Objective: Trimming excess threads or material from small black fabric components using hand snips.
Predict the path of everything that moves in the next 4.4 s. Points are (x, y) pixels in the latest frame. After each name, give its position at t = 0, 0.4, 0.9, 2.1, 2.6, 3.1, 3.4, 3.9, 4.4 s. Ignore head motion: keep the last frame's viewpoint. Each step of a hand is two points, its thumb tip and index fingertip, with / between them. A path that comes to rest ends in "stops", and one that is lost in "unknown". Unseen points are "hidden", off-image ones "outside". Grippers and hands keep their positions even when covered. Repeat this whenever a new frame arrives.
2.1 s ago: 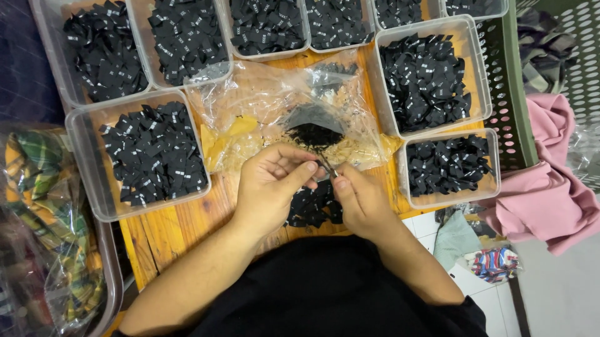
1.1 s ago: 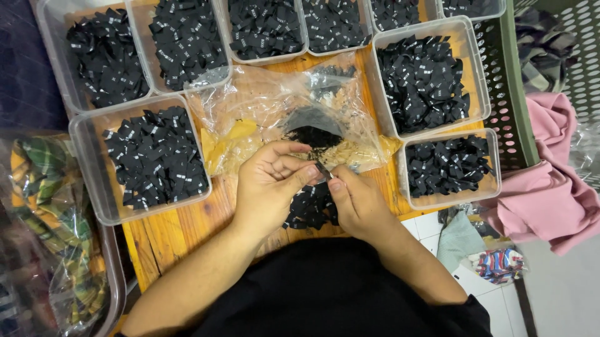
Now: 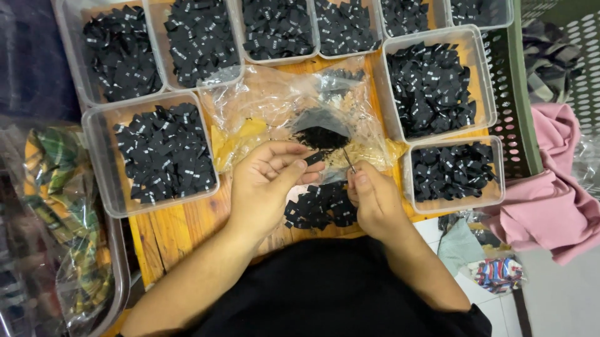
pink-handled thread snips: (352, 166) (348, 166) (352, 167) (344, 177) (335, 179) (331, 183) (332, 182) (328, 179) (333, 172)
small black fabric label: (315, 158) (234, 162) hidden hidden hidden hidden hidden hidden hidden
left hand: (303, 162)/(303, 148) (243, 170)/(236, 165) (220, 173)/(221, 180) (320, 182)/(322, 174) (316, 172)/(318, 164) (318, 177)/(319, 169) (320, 180)/(322, 173) (320, 177)/(322, 170) (317, 173)/(321, 168)
right hand: (363, 170)/(349, 192) (357, 171)/(344, 191) (358, 175)/(352, 193) (352, 182)/(344, 189) (345, 185)/(337, 191) (339, 187)/(332, 191) (342, 185)/(334, 193) (337, 185)/(335, 197) (345, 175)/(342, 194)

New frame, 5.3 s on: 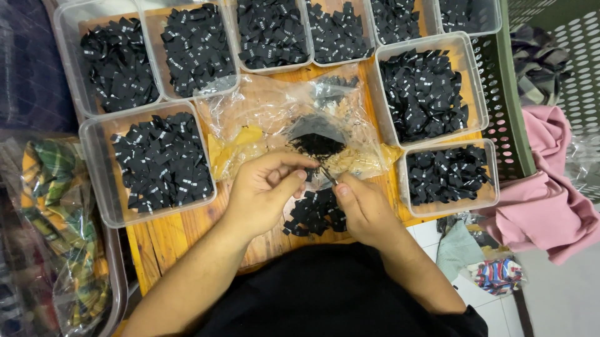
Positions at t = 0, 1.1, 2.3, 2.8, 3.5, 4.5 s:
pink-handled thread snips: (331, 179) (358, 180) (356, 179) (342, 178) (326, 182) (325, 182)
small black fabric label: (310, 173) (326, 178) (328, 181) (317, 170) stops
left hand: (302, 174)/(313, 160) (323, 184)/(330, 166) (323, 183)/(325, 178) (313, 175)/(317, 167) stops
right hand: (346, 179)/(339, 203) (335, 179)/(334, 178) (332, 179)/(331, 178) (350, 179)/(329, 189) (333, 187)/(325, 189) (335, 184)/(330, 196)

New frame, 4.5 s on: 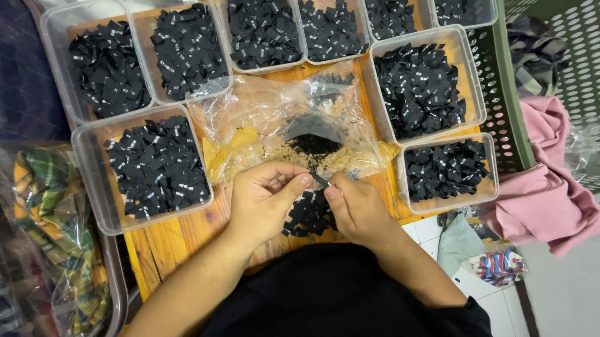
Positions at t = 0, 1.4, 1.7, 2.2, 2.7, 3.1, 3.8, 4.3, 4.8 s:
pink-handled thread snips: (322, 182) (321, 182) (320, 181) (325, 178) (339, 174) (341, 175) (339, 179) (342, 180) (351, 178)
small black fabric label: (311, 174) (311, 175) (310, 175) (311, 172) (293, 166) (228, 189) hidden hidden hidden
left hand: (309, 176)/(310, 169) (309, 177)/(311, 172) (308, 177)/(310, 172) (307, 175)/(310, 167) (288, 178)/(292, 159) (228, 197)/(229, 183) (281, 195)/(325, 169) (297, 184)/(312, 156) (311, 171)/(300, 177)
right hand: (333, 184)/(328, 196) (329, 186)/(326, 197) (329, 182)/(327, 197) (337, 180)/(331, 197) (331, 175)/(340, 176) (330, 177)/(345, 160) (326, 180)/(342, 164) (329, 180)/(349, 165) (338, 179)/(357, 166)

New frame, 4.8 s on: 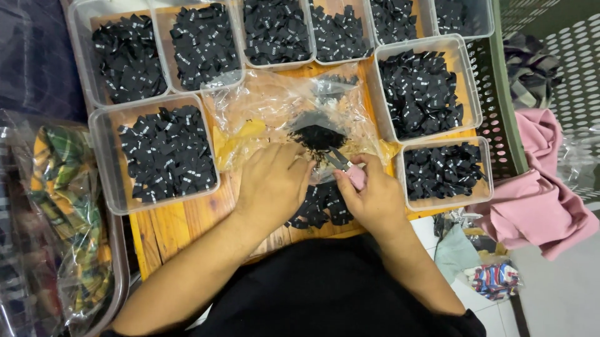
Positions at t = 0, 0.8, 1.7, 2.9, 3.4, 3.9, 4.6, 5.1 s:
pink-handled thread snips: (352, 172) (371, 182) (367, 182) (347, 178) (349, 178) (354, 170) (326, 176) (324, 174)
small black fabric label: hidden hidden (317, 219) (317, 176) (319, 175) (323, 169) (311, 161) (313, 163)
left hand: (314, 160)/(303, 166) (294, 217)/(304, 213) (311, 227)/(312, 211) (312, 182)/(311, 168) (317, 179)/(317, 169) (319, 171)/(320, 165) (305, 163)/(306, 157) (308, 166)/(309, 161)
right hand: (338, 173)/(358, 161) (360, 182)/(358, 177) (353, 182)/(350, 178) (323, 177)/(325, 171) (326, 173)/(326, 167) (331, 168)/(328, 164) (330, 180)/(324, 183) (331, 176)/(323, 186)

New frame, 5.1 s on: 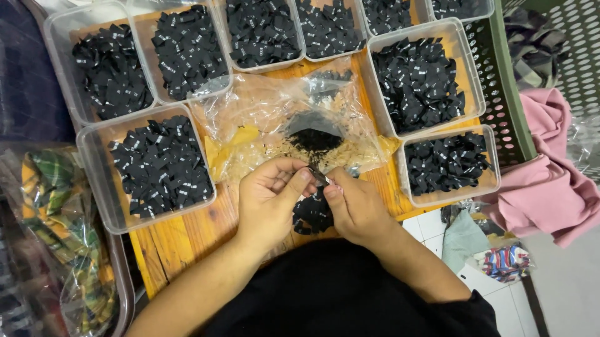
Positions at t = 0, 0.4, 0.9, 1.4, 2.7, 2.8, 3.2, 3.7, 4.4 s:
pink-handled thread snips: (323, 179) (323, 178) (322, 178) (326, 176) (329, 172) (328, 172) (355, 176) (352, 183) (355, 178)
small black fabric label: (311, 169) (311, 168) (311, 168) (313, 168) (314, 167) (314, 167) (323, 173) (319, 176) (320, 180)
left hand: (306, 172)/(307, 168) (309, 173)/(308, 168) (311, 172)/(311, 168) (310, 172)/(310, 166) (310, 172)/(311, 167) (311, 171)/(311, 165) (317, 179)/(319, 163) (314, 178)/(313, 157) (310, 184)/(308, 153)
right hand: (331, 182)/(324, 191) (333, 183)/(325, 195) (333, 182)/(328, 195) (338, 178)/(328, 192) (343, 171)/(332, 195) (344, 172)/(331, 196) (333, 172)/(335, 160) (331, 180)/(328, 177) (329, 176)/(324, 171)

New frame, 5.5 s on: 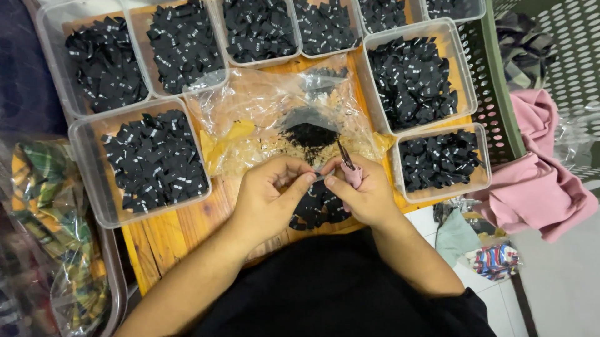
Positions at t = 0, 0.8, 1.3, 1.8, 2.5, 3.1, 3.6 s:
pink-handled thread snips: (351, 169) (348, 172) (347, 171) (324, 180) (321, 179) (316, 177) (315, 173)
small black fabric label: (319, 176) (318, 174) (319, 174) (310, 172) (310, 172) (308, 170) (306, 165)
right hand: (326, 178)/(324, 169) (321, 176)/(321, 172) (324, 174)/(321, 171) (329, 185)/(320, 188) (328, 182)/(318, 191) (329, 180)/(322, 191) (325, 180)/(325, 188)

